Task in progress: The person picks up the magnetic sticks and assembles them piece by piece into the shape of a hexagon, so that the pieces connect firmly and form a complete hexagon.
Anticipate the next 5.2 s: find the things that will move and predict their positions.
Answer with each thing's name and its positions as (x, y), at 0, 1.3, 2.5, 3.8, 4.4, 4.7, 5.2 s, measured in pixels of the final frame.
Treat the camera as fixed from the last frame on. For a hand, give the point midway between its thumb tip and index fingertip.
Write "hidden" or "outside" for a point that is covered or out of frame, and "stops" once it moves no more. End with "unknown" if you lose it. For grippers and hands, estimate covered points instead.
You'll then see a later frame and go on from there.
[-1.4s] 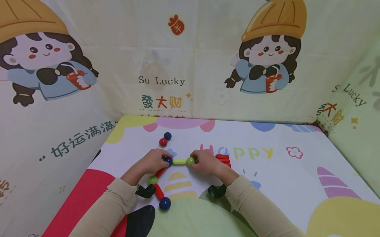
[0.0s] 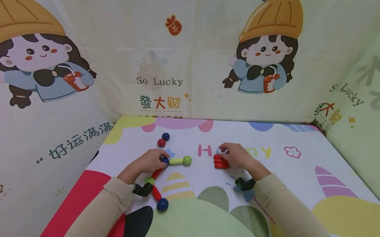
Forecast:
red magnetic stick: (156, 194) (156, 194) (156, 194) (153, 201) stops
green magnetic ball: (150, 182) (150, 182) (150, 182) (142, 197) stops
red magnetic stick: (157, 173) (156, 174) (155, 175) (147, 179) stops
blue magnetic ball: (165, 161) hidden hidden hidden (150, 171) (150, 171) hidden
light green magnetic stick: (176, 161) (177, 162) (175, 161) (163, 163) stops
green magnetic ball: (187, 161) (187, 161) (185, 161) (171, 160) stops
red magnetic stick: (219, 157) (206, 157) (196, 161) (182, 156) (183, 160) stops
left hand: (167, 163) (174, 164) (172, 163) (161, 166) stops
right hand: (220, 153) (206, 157) (197, 162) (193, 158) (187, 160) (187, 160) (173, 148)

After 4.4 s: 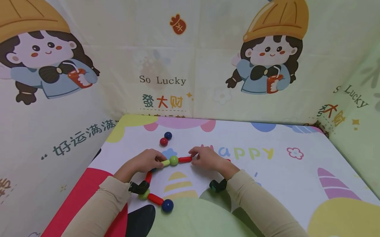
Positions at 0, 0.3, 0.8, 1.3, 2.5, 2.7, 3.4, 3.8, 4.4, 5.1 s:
red magnetic ball: (164, 142) (164, 142) (164, 142) (163, 141) (184, 148) (186, 150) (195, 158) stops
right hand: (190, 160) (189, 160) (175, 147) (163, 144) (182, 149) (184, 150) (193, 159) (193, 161) stops

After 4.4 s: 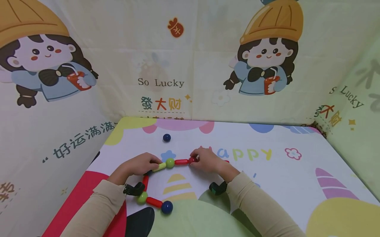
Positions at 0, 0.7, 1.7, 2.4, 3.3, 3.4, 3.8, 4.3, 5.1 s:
blue magnetic ball: (167, 207) (167, 207) (176, 210) (182, 211) (182, 208) (182, 206) stops
red magnetic stick: (154, 202) (154, 202) (162, 209) (168, 212) (168, 210) stops
green magnetic ball: (142, 197) (142, 197) (148, 208) (153, 213) stops
red magnetic stick: (145, 181) (145, 182) (147, 193) (150, 200) stops
blue magnetic ball: hidden (147, 172) (146, 180) (147, 184) (145, 185) stops
light green magnetic stick: (161, 167) (161, 166) (158, 172) (158, 176) (155, 176) (154, 176) stops
green magnetic ball: (170, 163) (170, 163) (167, 166) (168, 170) hidden hidden hidden hidden hidden
red magnetic stick: (182, 162) (182, 162) (179, 164) (179, 165) (176, 162) (175, 161) (172, 160) (172, 162) (173, 163)
red magnetic ball: (192, 161) (193, 161) (190, 162) (190, 163) (186, 160) (184, 158) (180, 156) (182, 160) (182, 162)
red magnetic stick: hidden (224, 162) (224, 162) hidden (220, 159) (220, 158) (214, 156) (199, 158) (192, 161)
left hand: (159, 168) (159, 167) (156, 172) (173, 166) (173, 166) (172, 165) (169, 163) (170, 165) (170, 167)
right hand: (190, 163) (190, 164) (188, 165) (205, 159) (222, 160) (222, 160) (215, 158) (200, 161) (193, 163)

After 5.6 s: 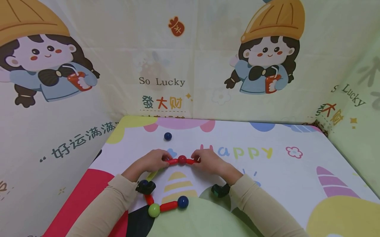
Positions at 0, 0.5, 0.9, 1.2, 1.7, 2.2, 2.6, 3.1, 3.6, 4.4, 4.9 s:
light green magnetic stick: (152, 176) (148, 177) (146, 178) stops
red magnetic stick: (173, 161) (169, 162) (164, 161) stops
red magnetic ball: (182, 160) (178, 159) (174, 158) stops
red magnetic stick: (191, 161) (189, 160) (185, 158) stops
blue magnetic ball: (168, 136) (168, 136) (168, 136) (168, 136) (168, 136) (172, 138) (185, 142) (198, 153) (198, 158) (195, 160) (195, 161)
left hand: (169, 165) (165, 165) (161, 165) stops
right hand: (192, 164) (195, 162) (195, 154) (187, 146) (172, 140) (172, 140) (181, 144) (194, 156) (194, 161) (192, 162) (202, 160)

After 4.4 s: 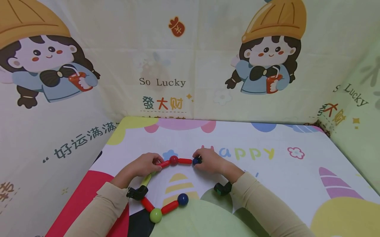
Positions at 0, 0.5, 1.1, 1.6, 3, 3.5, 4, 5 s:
blue magnetic ball: (197, 161) (196, 162) (196, 162) (196, 162) (196, 162) (196, 164) (198, 166) (194, 172)
red magnetic stick: hidden hidden (222, 166) (219, 167) (204, 165) (204, 168) (205, 174) (198, 186)
left hand: (161, 169) (161, 169) (161, 169) (161, 169) (160, 169) (161, 169) (164, 167) (177, 206)
right hand: (193, 164) (203, 161) (222, 167) (219, 168) (204, 167) (203, 169) (203, 169) (193, 174)

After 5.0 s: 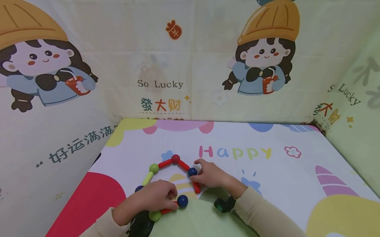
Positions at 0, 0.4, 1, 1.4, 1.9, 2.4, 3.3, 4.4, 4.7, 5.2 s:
blue magnetic ball: (182, 201) (186, 198) (192, 197) (192, 197) (192, 196) (192, 196) (172, 186) (169, 187) stops
red magnetic stick: (166, 211) (171, 209) (177, 208) (177, 208) (182, 200) (179, 199) (168, 175) stops
green magnetic ball: (155, 215) (159, 214) (166, 213) (166, 213) (166, 213) (165, 193) (165, 164) stops
blue magnetic ball: (140, 190) (141, 192) (144, 193) (144, 193) (144, 193) (146, 186) (175, 147) stops
light green magnetic stick: (148, 179) (148, 180) (150, 180) (150, 180) (149, 180) (152, 174) (185, 149) (183, 147) stops
green magnetic ball: (154, 169) (154, 169) (154, 169) (154, 169) (154, 169) (158, 164) (195, 149) (193, 146) stops
red magnetic stick: (165, 163) (165, 163) (164, 162) (164, 162) (164, 162) (169, 160) (202, 156) (196, 155) stops
red magnetic ball: (176, 159) (175, 158) (174, 157) (173, 156) (174, 157) (179, 156) (209, 162) (199, 163) (195, 163) (194, 162)
red magnetic stick: (184, 165) (184, 165) (181, 163) (181, 163) (181, 163) (185, 162) (204, 172) (197, 175) stops
blue magnetic ball: (192, 172) (191, 171) (189, 170) (189, 170) (189, 170) (193, 169) (197, 181) (195, 187) stops
red magnetic stick: (197, 186) (195, 185) (192, 183) (191, 183) (191, 183) (192, 183) (185, 183) (181, 187) stops
left hand: (176, 206) (180, 206) (186, 205) (186, 205) (184, 206) (176, 206) (163, 164) (165, 165) (167, 165) (169, 165)
right hand: (191, 174) (191, 173) (187, 173) (186, 173) (186, 172) (189, 172) (210, 165) (197, 165) (191, 165) (188, 165)

